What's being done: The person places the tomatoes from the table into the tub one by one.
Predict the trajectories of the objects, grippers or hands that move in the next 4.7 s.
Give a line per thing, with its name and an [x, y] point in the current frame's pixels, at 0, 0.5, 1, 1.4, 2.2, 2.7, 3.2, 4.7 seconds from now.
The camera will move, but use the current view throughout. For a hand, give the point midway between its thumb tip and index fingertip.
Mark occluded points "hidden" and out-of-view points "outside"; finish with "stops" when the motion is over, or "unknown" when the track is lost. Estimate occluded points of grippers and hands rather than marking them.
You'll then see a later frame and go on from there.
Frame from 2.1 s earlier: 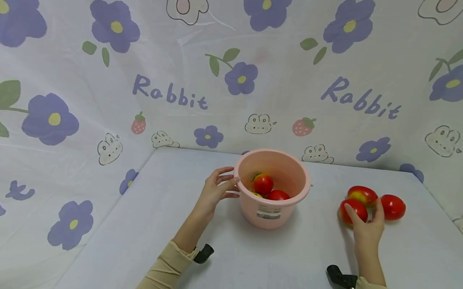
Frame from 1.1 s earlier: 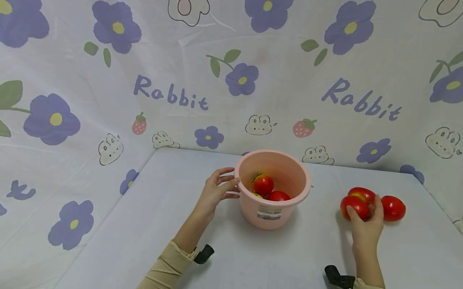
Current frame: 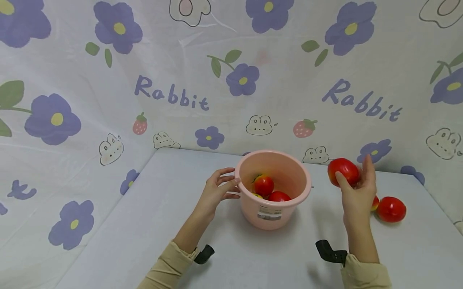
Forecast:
red tomato: [344, 173] [334, 163] [317, 149] [303, 138] [276, 133] [257, 167] [275, 198] [275, 198]
right hand: [346, 162] [336, 152] [320, 140] [308, 130] [281, 123] [271, 125] [275, 129] [320, 151]

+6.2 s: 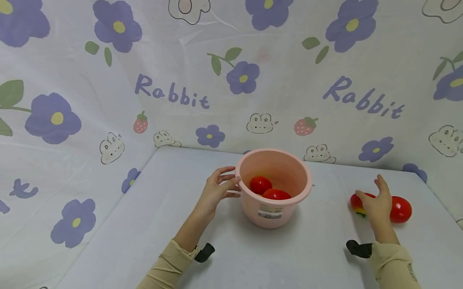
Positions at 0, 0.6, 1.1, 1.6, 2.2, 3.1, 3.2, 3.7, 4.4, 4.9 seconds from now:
red and yellow tomato: [362, 203] [352, 190] [333, 167] [320, 152] [298, 144] [269, 144] [266, 145] [254, 182] stops
right hand: [361, 179] [350, 166] [332, 144] [319, 130] [297, 120] [269, 120] [266, 121] [263, 126] [293, 135] [319, 146]

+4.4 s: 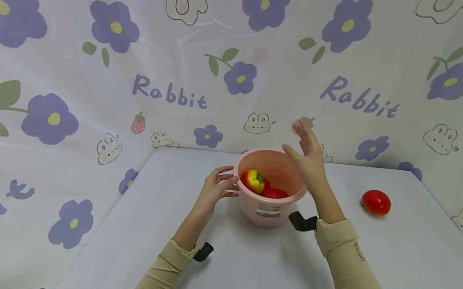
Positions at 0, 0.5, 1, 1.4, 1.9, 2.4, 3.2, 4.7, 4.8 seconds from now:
red tomato: [376, 202] [376, 202] [376, 202] [376, 202] [372, 201] [371, 201] [347, 181] [307, 138] [305, 136]
right hand: [290, 134] [316, 145] [345, 159] [367, 172] [376, 186] [371, 188] [348, 169] [310, 131] [308, 130]

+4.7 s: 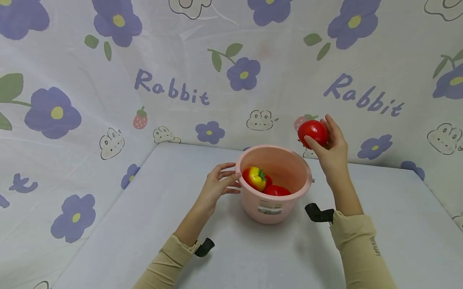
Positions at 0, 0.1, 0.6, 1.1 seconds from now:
red tomato: [313, 134] [311, 132] [296, 127] [283, 128]
right hand: [313, 129] [311, 127] [295, 121] [283, 122]

